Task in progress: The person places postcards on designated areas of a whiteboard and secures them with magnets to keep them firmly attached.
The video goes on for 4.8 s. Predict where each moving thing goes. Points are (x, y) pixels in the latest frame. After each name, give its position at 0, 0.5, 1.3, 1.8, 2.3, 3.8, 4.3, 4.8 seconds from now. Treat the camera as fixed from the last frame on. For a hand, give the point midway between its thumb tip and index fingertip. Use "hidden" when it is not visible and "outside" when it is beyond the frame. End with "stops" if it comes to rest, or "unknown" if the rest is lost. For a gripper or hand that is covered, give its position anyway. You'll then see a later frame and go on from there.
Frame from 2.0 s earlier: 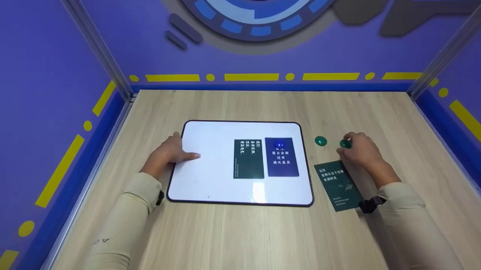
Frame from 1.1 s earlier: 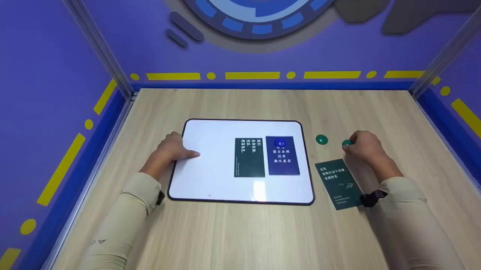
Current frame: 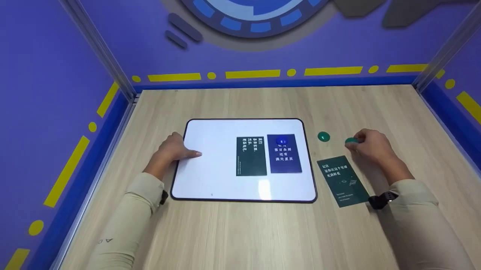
round green magnet: (351, 141) (351, 142) (351, 141) (343, 135) (304, 132) (255, 141) stops
right hand: (352, 144) (350, 146) (352, 144) (343, 138) (306, 135) (253, 144) (259, 139) (286, 129)

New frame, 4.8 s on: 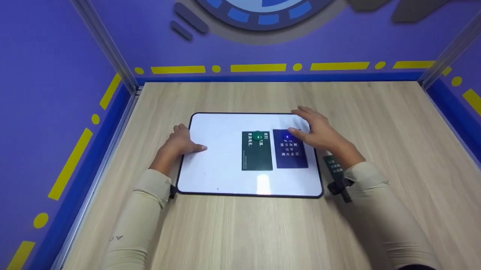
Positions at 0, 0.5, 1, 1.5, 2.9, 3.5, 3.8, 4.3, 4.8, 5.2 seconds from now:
green postcard with planet drawings: (335, 168) (335, 168) (335, 168) (354, 177) (342, 162) (320, 148) (286, 149) (244, 150) (228, 148) (222, 148)
right hand: (293, 124) (330, 124) (342, 152) (347, 164) (345, 144) (324, 129) (292, 130) (249, 131) (236, 134) (231, 134)

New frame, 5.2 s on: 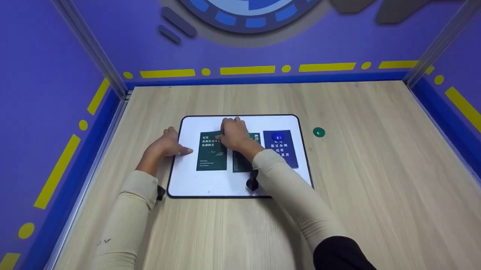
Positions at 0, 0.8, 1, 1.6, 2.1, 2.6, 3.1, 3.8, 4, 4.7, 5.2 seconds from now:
round green magnet: (319, 132) (319, 132) (319, 132) (319, 132) (319, 132) (319, 132) (318, 132) (319, 132) (319, 132) (314, 129) (273, 125)
right hand: (222, 136) (222, 136) (222, 134) (269, 121) (311, 128) (324, 135) (322, 136) (321, 135) (321, 134) (316, 131) (276, 128)

